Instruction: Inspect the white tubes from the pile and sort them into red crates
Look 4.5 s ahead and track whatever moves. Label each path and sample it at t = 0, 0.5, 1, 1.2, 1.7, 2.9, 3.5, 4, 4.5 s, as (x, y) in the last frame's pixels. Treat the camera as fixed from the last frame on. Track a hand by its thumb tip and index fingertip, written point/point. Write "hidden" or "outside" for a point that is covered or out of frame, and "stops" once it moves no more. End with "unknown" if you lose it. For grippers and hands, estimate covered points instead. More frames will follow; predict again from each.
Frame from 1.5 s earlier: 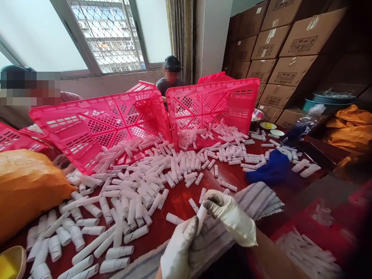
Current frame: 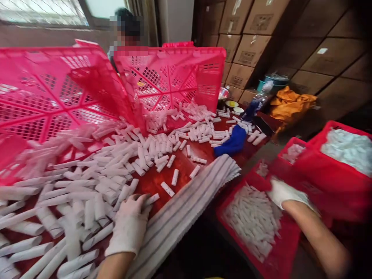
white plastic tube: (152, 199) (155, 198) (169, 201) (175, 209) (174, 203) (178, 202) hidden hidden hidden
white plastic tube: (133, 187) (133, 187) (133, 187) (133, 187) (133, 187) (133, 187) (134, 186) (155, 182) (158, 193)
short white tube: (199, 160) (190, 151) hidden hidden hidden hidden hidden hidden hidden
short white tube: (195, 171) (195, 171) (195, 171) (195, 171) (195, 171) (195, 171) (195, 171) (187, 173) (172, 182)
left hand: (149, 203)/(150, 196) (157, 202)/(155, 196) (171, 204)/(172, 200) (177, 212)/(177, 203) (175, 208)/(177, 210) (180, 205)/(181, 201) (133, 193)/(131, 183) (154, 187)/(154, 184) (155, 193)/(154, 189)

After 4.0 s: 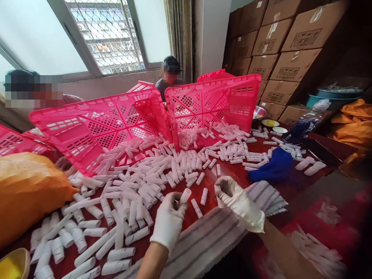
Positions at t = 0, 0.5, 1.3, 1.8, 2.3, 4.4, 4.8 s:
white plastic tube: (185, 196) (188, 207) (198, 208) (206, 212) hidden hidden hidden
white plastic tube: hidden (173, 206) (173, 206) (173, 206) (177, 199) (199, 210) (200, 208)
short white tube: (219, 194) (205, 199) hidden hidden hidden hidden hidden
left hand: (184, 201)/(184, 197) (187, 207)/(185, 203) (198, 216)/(193, 210) (210, 216)/(212, 228) (179, 204)/(178, 194) (201, 221)/(195, 218) (202, 218)/(198, 217)
right hand: (214, 189)/(215, 185) (205, 188)/(211, 190) (202, 195)/(203, 200) (207, 208)/(207, 213) unknown

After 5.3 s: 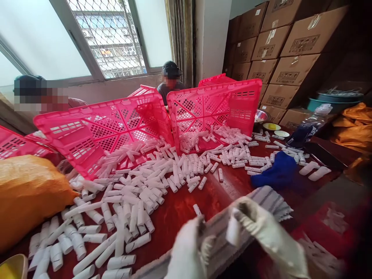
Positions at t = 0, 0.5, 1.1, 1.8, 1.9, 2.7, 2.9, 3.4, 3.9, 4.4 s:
short white tube: (197, 210) (197, 210) (197, 210) (206, 218) (204, 221) hidden hidden hidden hidden hidden
white plastic tube: hidden hidden hidden (190, 223) (195, 226) (208, 233) (211, 236) hidden hidden hidden
white plastic tube: hidden hidden hidden hidden hidden (181, 227) (181, 227) (181, 227) (188, 221) (198, 219)
left hand: (202, 229)/(197, 218) (156, 195)/(152, 186) (173, 243)/(183, 231) (187, 228)/(190, 214) (192, 232)/(193, 216) (202, 234)/(209, 249) (209, 236)/(218, 251) (163, 231)/(165, 218) (191, 222)/(190, 214) (200, 225)/(197, 210)
right hand: (234, 209)/(232, 209) (252, 170)/(251, 167) (216, 203)/(207, 202) (207, 211)/(207, 212) (205, 210)/(206, 212) (211, 223)/(212, 223) (215, 231)/(213, 240) (250, 194)/(251, 189) (216, 190)/(217, 187) (206, 224)/(210, 220)

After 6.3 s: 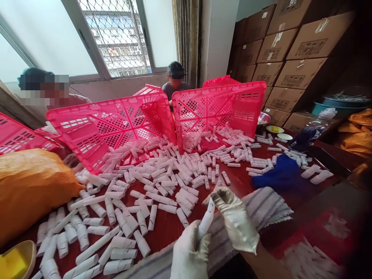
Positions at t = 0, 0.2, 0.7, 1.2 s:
left hand: (205, 234)/(203, 223) (202, 230)/(201, 219) (206, 227)/(209, 243) (180, 221)/(187, 214)

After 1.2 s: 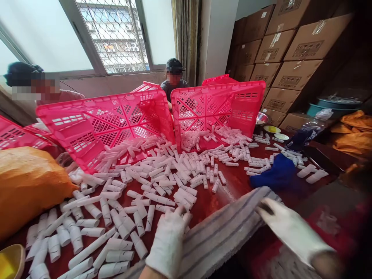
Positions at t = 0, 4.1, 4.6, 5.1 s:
white plastic tube: hidden hidden (187, 204) (199, 213)
left hand: (179, 221)/(186, 214) (168, 221)/(178, 208) (182, 220)/(193, 213) (199, 219)/(196, 216)

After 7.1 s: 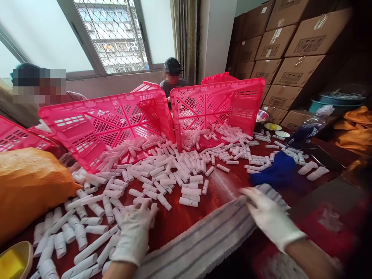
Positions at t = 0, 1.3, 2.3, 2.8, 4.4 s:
white plastic tube: (153, 212) (202, 218) hidden hidden hidden
white plastic tube: hidden (166, 198) (174, 195) (188, 203) (204, 226)
left hand: (152, 210)/(158, 206) (202, 227)/(199, 218) (166, 199)/(171, 193) (191, 206)/(190, 204) unknown
right hand: (244, 198)/(237, 192) (206, 207)/(208, 211) (240, 180)/(239, 177) (205, 189)/(203, 190) (201, 201)/(195, 210)

